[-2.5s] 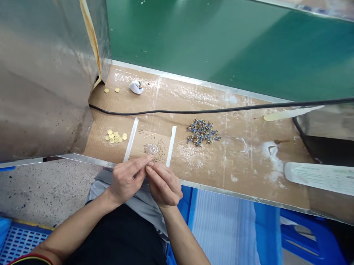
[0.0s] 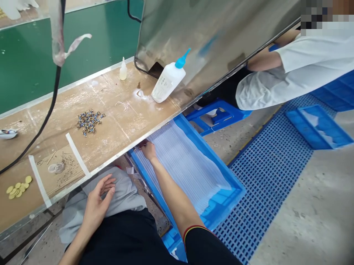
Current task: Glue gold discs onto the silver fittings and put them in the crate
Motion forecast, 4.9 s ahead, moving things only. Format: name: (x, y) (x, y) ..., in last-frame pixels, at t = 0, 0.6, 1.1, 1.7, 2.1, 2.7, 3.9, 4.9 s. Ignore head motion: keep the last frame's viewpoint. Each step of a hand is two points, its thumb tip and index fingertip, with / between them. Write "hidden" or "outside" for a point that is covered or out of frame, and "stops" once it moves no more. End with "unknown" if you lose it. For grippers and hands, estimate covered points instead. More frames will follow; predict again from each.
silver fitting: hidden hidden hidden hidden hidden (90, 147) (71, 163) (57, 173)
left hand: (114, 186)/(112, 176) (112, 187)/(111, 176) (111, 189)/(111, 178) (20, 191)/(23, 185) (31, 184)/(35, 182) (41, 203)/(49, 196) (40, 192)/(49, 181) (45, 195)/(51, 192)
right hand: (137, 143)/(139, 144) (137, 144)/(139, 145) (137, 144)/(140, 146) (129, 140)/(132, 141) (90, 135)/(90, 134) (92, 146)/(92, 149) (70, 166)/(73, 160) (60, 172)/(56, 173)

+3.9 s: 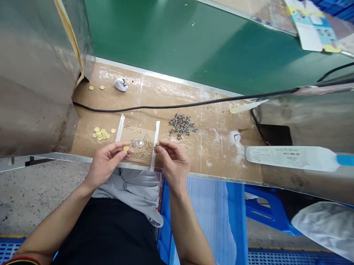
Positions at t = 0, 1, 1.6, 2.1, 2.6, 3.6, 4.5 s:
silver fitting: (157, 145) (145, 144) (144, 145) (146, 144) (145, 143) (146, 144) (152, 143)
left hand: (129, 151)/(130, 144) (129, 156)/(132, 156) (128, 152)/(131, 149) (130, 153)/(132, 147) stops
right hand: (157, 147)/(158, 142) (149, 146)/(145, 144) (148, 147)/(144, 145) (150, 147)/(146, 143) (149, 145)/(146, 141) (150, 145)/(147, 142) (155, 146)/(153, 142)

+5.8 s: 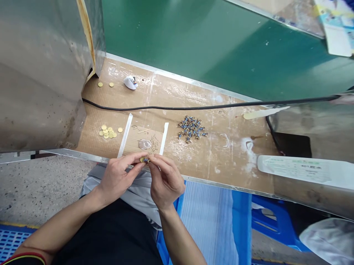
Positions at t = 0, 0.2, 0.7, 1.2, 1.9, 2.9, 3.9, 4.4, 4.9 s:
gold disc: (142, 159) (142, 160) (144, 164) (144, 166) (148, 167) (152, 172) (204, 174) hidden hidden
silver fitting: (147, 160) (147, 161) (147, 164) (144, 169) (149, 172) (154, 179) (200, 174) hidden hidden
left hand: (143, 163)/(149, 154) (143, 163)/(149, 154) (140, 166)/(151, 158) (140, 168)/(151, 164) (145, 169)/(152, 166) (146, 172)/(152, 175) (162, 177)/(156, 169) (166, 181)/(160, 175) (153, 174)/(149, 170)
right hand: (150, 162)/(150, 158) (150, 162)/(151, 158) (151, 167)/(151, 165) (148, 172)/(149, 172) (150, 177)/(151, 179) (156, 173)/(155, 174) (207, 176)/(203, 175) (190, 165)/(190, 166) (218, 178)/(206, 179)

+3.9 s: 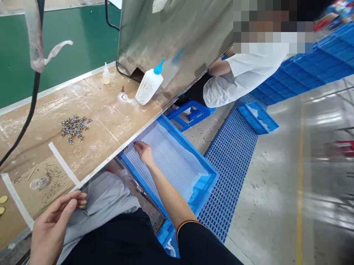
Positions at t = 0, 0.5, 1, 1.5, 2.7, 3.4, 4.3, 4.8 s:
gold disc: hidden hidden hidden hidden (2, 228) (28, 219) stops
silver fitting: hidden hidden hidden hidden (66, 167) (37, 193) stops
left hand: (74, 201)/(76, 194) (78, 200)/(81, 195) (55, 213)/(62, 207) outside outside/(4, 227) (30, 222)/(33, 213) stops
right hand: (135, 144)/(134, 144) (127, 145)/(130, 144) (136, 140)/(136, 146) (77, 142)/(83, 145) (69, 169)/(67, 167) (44, 189)/(34, 195) (50, 189)/(28, 199) (50, 189)/(29, 199)

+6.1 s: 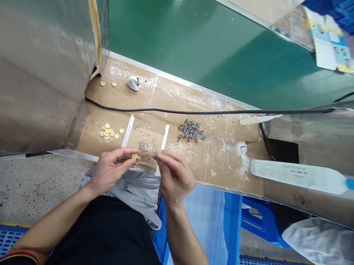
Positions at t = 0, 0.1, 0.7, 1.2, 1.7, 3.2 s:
gold disc: (135, 156) (138, 158) (142, 161) (143, 162) (144, 165) (152, 171)
silver fitting: (154, 156) (150, 160) (148, 162) (147, 162) (147, 165) (152, 177)
left hand: (138, 159)/(140, 152) (141, 162)/(143, 154) (146, 165)/(146, 158) (145, 165)/(147, 158) (145, 166)/(149, 160) (146, 171)/(157, 167)
right hand: (159, 158)/(156, 155) (154, 162)/(152, 159) (151, 165)/(151, 162) (150, 165)/(150, 162) (152, 170)/(151, 168) (154, 171)/(155, 171)

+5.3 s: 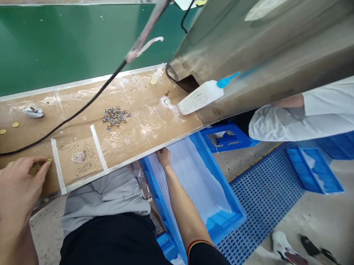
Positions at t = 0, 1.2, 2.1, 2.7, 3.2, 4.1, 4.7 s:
silver fitting: hidden (110, 131) (85, 156) (76, 163) stops
left hand: (49, 160)/(45, 163) (58, 184)/(67, 182) (62, 180)/(69, 172) stops
right hand: (155, 143)/(157, 147) (114, 137)/(113, 137) (88, 158)/(86, 155) (83, 163)/(74, 163) (82, 164)/(74, 164) (82, 160)/(75, 160) (83, 160)/(74, 160)

